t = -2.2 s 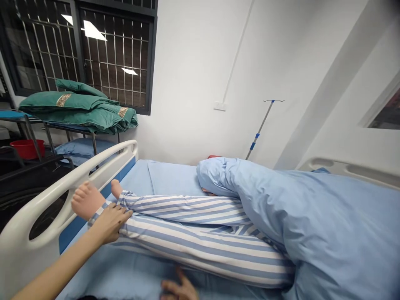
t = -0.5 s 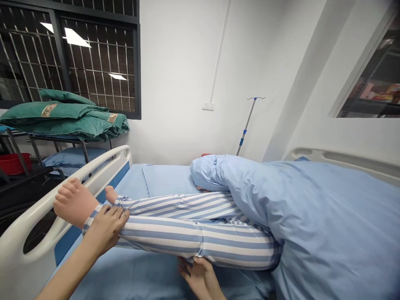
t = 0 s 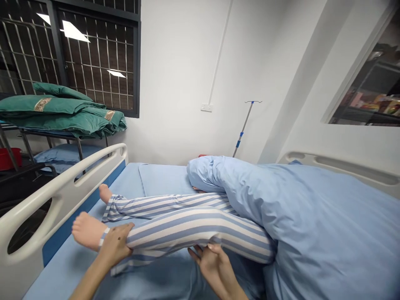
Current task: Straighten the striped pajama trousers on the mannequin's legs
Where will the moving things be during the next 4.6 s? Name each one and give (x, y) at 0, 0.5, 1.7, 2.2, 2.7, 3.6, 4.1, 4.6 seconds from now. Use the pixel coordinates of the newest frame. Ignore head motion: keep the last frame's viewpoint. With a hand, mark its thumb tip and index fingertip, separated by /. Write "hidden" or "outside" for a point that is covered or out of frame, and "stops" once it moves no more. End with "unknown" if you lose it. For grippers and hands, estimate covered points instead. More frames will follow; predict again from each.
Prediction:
mannequin leg: (172, 232) (180, 230) (177, 228) (180, 228) (169, 224) (164, 229) (166, 235) (167, 246)
blue and white striped pajama trousers: (194, 222) (195, 220) (195, 218) (195, 218) (195, 218) (193, 222) (192, 224) (190, 230)
left hand: (126, 245)/(136, 230) (139, 252)/(145, 238) (135, 244)/(142, 230) (140, 246)/(146, 233) (116, 224)/(127, 212) (110, 218)/(122, 210) (110, 231)/(123, 220) (111, 242)/(121, 228)
right hand: (209, 246)/(209, 240) (212, 238)/(210, 232) (214, 241)/(212, 236) (213, 236)/(212, 232) (199, 245)/(198, 241) (179, 248)/(179, 242) (176, 252)/(176, 251) unknown

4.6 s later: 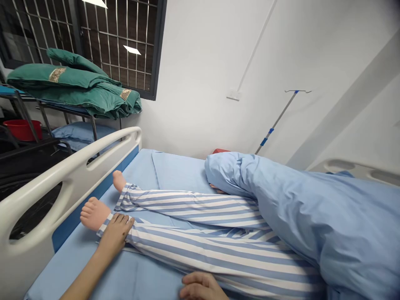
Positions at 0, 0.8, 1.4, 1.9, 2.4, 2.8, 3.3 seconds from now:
mannequin leg: (184, 250) (178, 250) (178, 250) (178, 245) (162, 246) (157, 244) (161, 245)
mannequin leg: (194, 208) (194, 208) (194, 208) (194, 208) (185, 207) (184, 206) (188, 213)
blue and white striped pajama trousers: (212, 238) (207, 235) (207, 234) (205, 231) (197, 230) (193, 228) (199, 227)
left hand: (122, 235)/(134, 220) (125, 236)/(133, 225) (121, 244)/(132, 228) (126, 236)/(135, 223) (124, 240)/(134, 223) (123, 240)/(135, 224) (120, 245)/(134, 223)

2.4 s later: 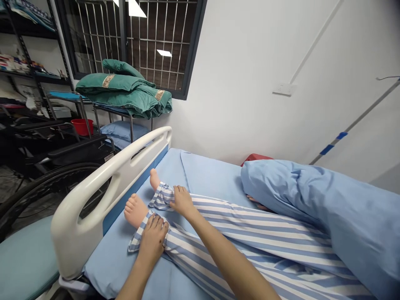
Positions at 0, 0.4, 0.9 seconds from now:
blue and white striped pajama trousers: (241, 252) (234, 247) (242, 248)
right hand: (172, 202)/(173, 190) (172, 203)/(172, 193) (169, 215)/(169, 203)

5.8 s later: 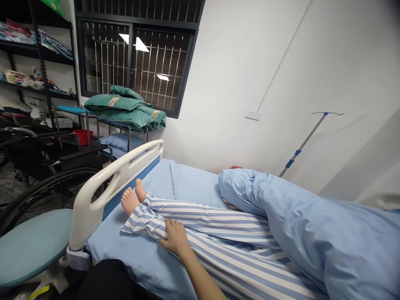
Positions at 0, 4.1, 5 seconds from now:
mannequin leg: (203, 248) (203, 248) (196, 240)
right hand: (162, 240)/(165, 221) (161, 237)/(165, 220) (147, 226)/(152, 212)

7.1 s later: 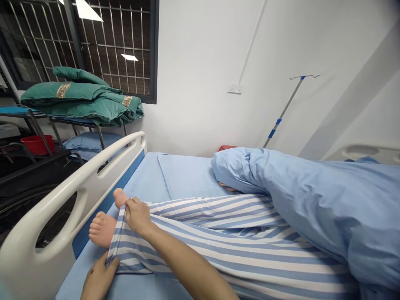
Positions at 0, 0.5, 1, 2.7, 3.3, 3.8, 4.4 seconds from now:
right hand: (127, 208)/(124, 206) (139, 215)/(135, 212) (129, 217)/(129, 218) (230, 252)/(223, 247) (228, 254)/(222, 247) (227, 258)/(220, 245) (224, 255)/(219, 246)

